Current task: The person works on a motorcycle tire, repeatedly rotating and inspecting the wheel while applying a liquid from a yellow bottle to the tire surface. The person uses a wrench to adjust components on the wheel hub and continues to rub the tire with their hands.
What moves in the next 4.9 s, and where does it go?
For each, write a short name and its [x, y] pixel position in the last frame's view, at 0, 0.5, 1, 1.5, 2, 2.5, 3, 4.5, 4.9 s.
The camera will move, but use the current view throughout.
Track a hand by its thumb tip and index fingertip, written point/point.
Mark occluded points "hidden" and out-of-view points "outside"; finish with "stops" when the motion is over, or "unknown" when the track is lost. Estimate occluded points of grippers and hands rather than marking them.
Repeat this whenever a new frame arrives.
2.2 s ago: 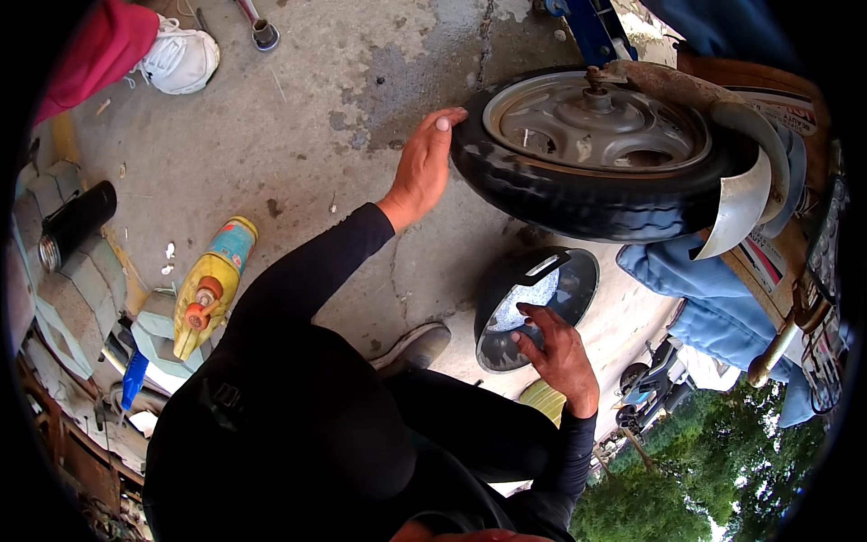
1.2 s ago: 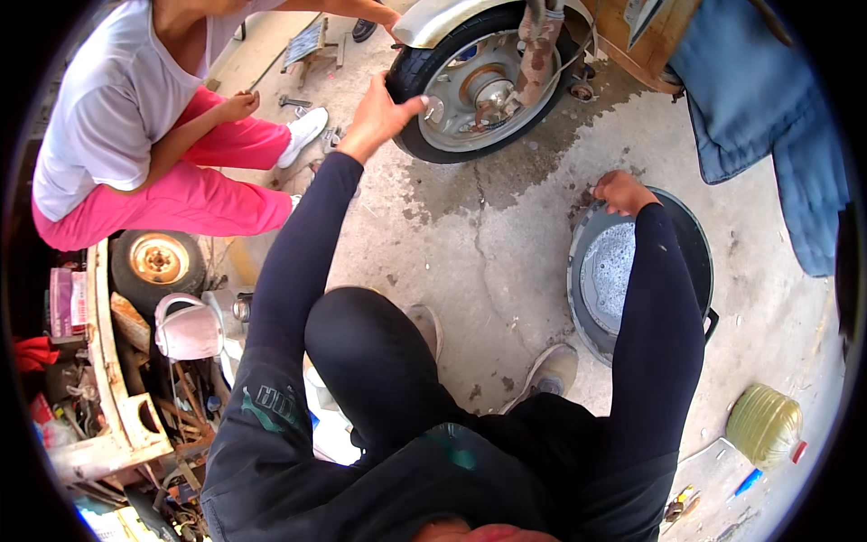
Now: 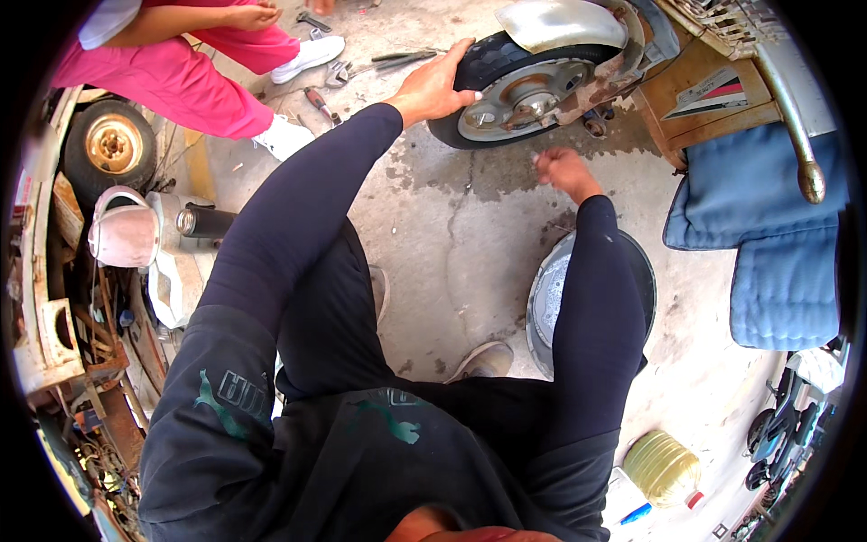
motorcycle wheel with black tire and silver rim: [520, 92] [533, 95] [526, 92] [525, 91] [546, 93] [522, 92] [525, 97] [530, 88] [503, 77]
left hand: [478, 97]/[469, 41] [498, 96]/[489, 36] [482, 94]/[477, 38] [485, 89]/[481, 32] [487, 96]/[473, 42] [505, 89]/[480, 46] [492, 85]/[480, 43] [478, 75]/[467, 34] [455, 53]/[435, 19]
right hand: [538, 160]/[540, 165] [570, 205]/[571, 199] [550, 178]/[556, 179] [551, 181]/[551, 179] [559, 185]/[566, 191] [568, 197]/[572, 197] [571, 161]/[584, 174] [547, 167]/[546, 171] [660, 133]/[671, 124]

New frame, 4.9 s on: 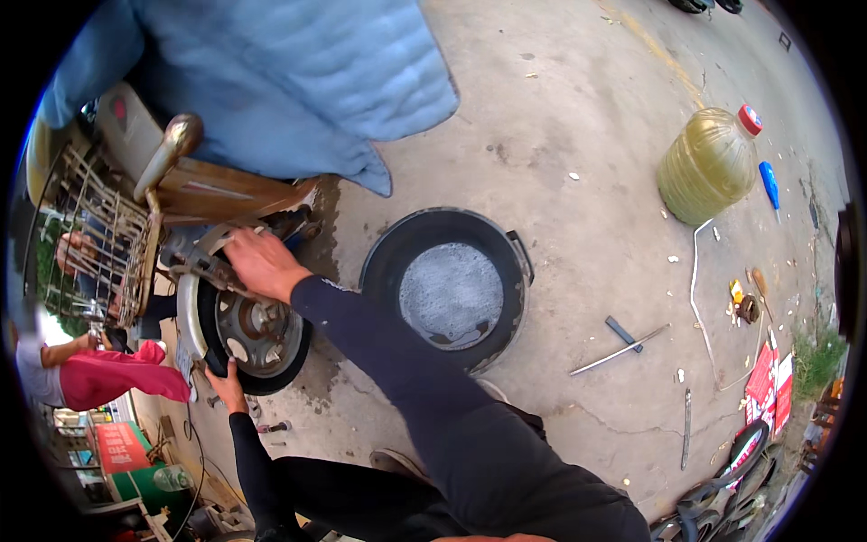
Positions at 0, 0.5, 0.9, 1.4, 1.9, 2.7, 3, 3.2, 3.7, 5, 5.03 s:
blue quilted cover: [284, 81] [227, 66] [229, 64] [244, 81] [244, 78] [306, 100] stops
left hand: [229, 360]/[210, 360] [230, 362]/[212, 361] [231, 363]/[214, 364] [234, 362]/[218, 360] [234, 362]/[218, 360] [241, 368]/[226, 359] [240, 365]/[220, 354] [240, 365]/[223, 354] [240, 371]/[228, 358] [236, 372]/[210, 363] [237, 370]/[209, 362]
right hand: [242, 266]/[236, 251] [258, 117]/[298, 106] [257, 118]/[299, 112] [267, 112]/[312, 104] [251, 109]/[292, 84] [151, 145]/[165, 83] [156, 194]/[175, 213] [216, 220]/[235, 234] [320, 285]/[322, 285] [291, 278]/[292, 280] [294, 276]/[295, 278]

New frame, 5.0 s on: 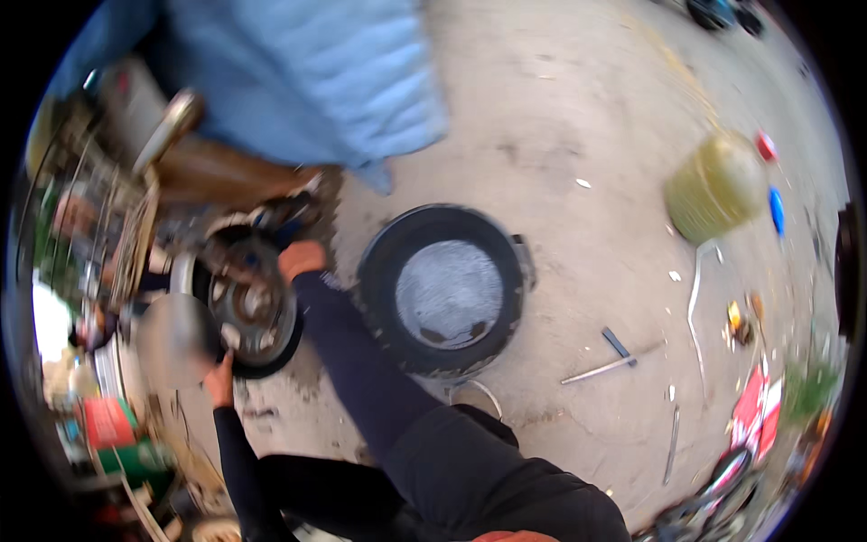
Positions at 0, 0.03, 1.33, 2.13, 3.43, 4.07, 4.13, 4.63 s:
motorcycle wheel with black tire and silver rim: [249, 301] [252, 298] [247, 319] [249, 316] [247, 310] [249, 314] stops
left hand: [228, 355]/[203, 344] [229, 353]/[202, 343] [249, 346]/[215, 333] stops
right hand: [290, 264]/[290, 267] [292, 263]/[293, 265] [334, 271]/[339, 261] [327, 277]/[328, 262] [337, 270]/[343, 260] stops

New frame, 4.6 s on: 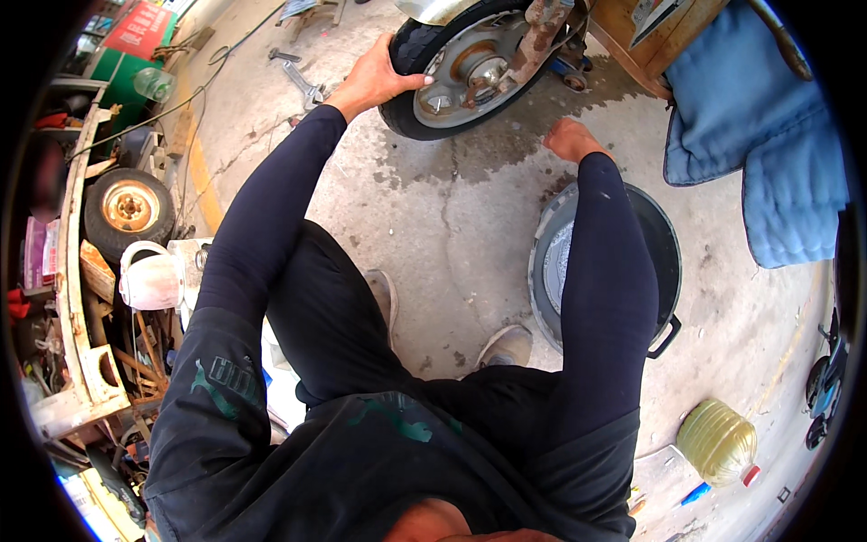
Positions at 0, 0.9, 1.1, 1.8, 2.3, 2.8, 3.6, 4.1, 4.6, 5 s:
left hand: [433, 80]/[406, 40] [433, 81]/[406, 45] [427, 84]/[401, 44] [420, 78]/[397, 41] [424, 82]/[399, 44] [428, 81]/[401, 36] [432, 80]/[409, 38] [425, 68]/[419, 23] [427, 63]/[424, 22] [422, 70]/[420, 31]
right hand: [547, 135]/[558, 136] [452, 103]/[451, 67] [507, 117]/[508, 108] [532, 134]/[531, 129] [528, 132]/[535, 139] [566, 154]/[570, 159] [576, 128]/[590, 143] [581, 138]/[598, 153] [605, 166]/[620, 178] [602, 162]/[619, 178]

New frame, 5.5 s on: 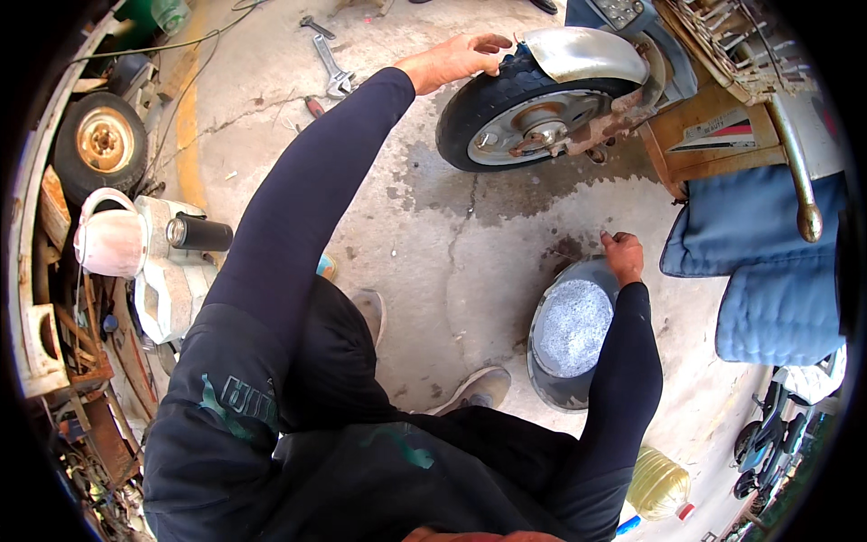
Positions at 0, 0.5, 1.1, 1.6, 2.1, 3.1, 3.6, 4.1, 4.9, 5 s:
left hand: [502, 71]/[510, 49] [513, 134]/[518, 83] [496, 78]/[499, 76] [487, 109]/[491, 88] [498, 79]/[504, 63] [513, 128]/[512, 65] [509, 125]/[527, 58] [521, 112]/[515, 50] [491, 102]/[498, 53] [491, 106]/[500, 54]

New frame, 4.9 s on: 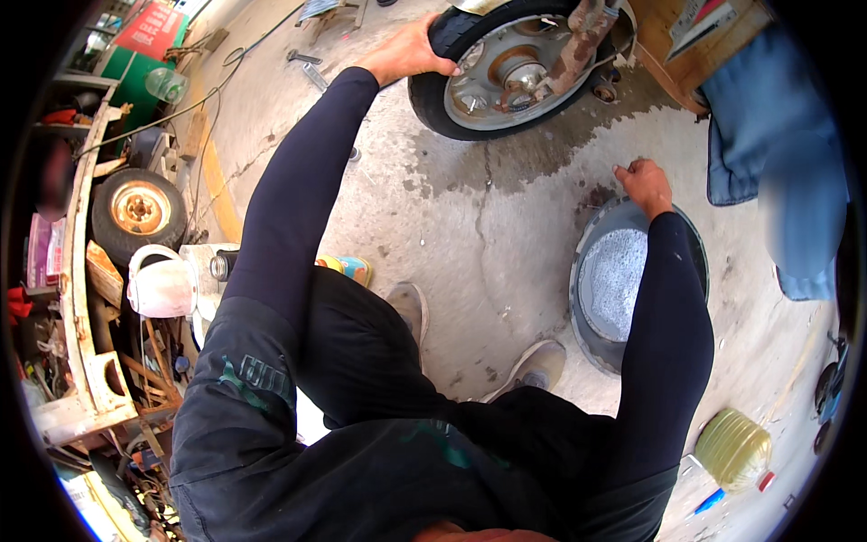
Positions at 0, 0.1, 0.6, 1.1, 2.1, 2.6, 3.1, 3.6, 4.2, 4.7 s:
left hand: [456, 69]/[448, 22] [459, 73]/[451, 22] [464, 73]/[458, 26] [470, 75]/[464, 24] [450, 67]/[444, 27] [427, 65]/[400, 27] [435, 58]/[411, 29] [437, 58]/[425, 20] [455, 63]/[429, 42] [452, 82]/[427, 53]
right hand: [617, 168]/[628, 177] [616, 168]/[628, 178] [619, 171]/[632, 180] [623, 175]/[638, 186] [594, 154]/[609, 157] [551, 126]/[563, 124] [575, 141]/[587, 139] [582, 149]/[595, 150] [590, 159]/[604, 163] [571, 151]/[587, 152]

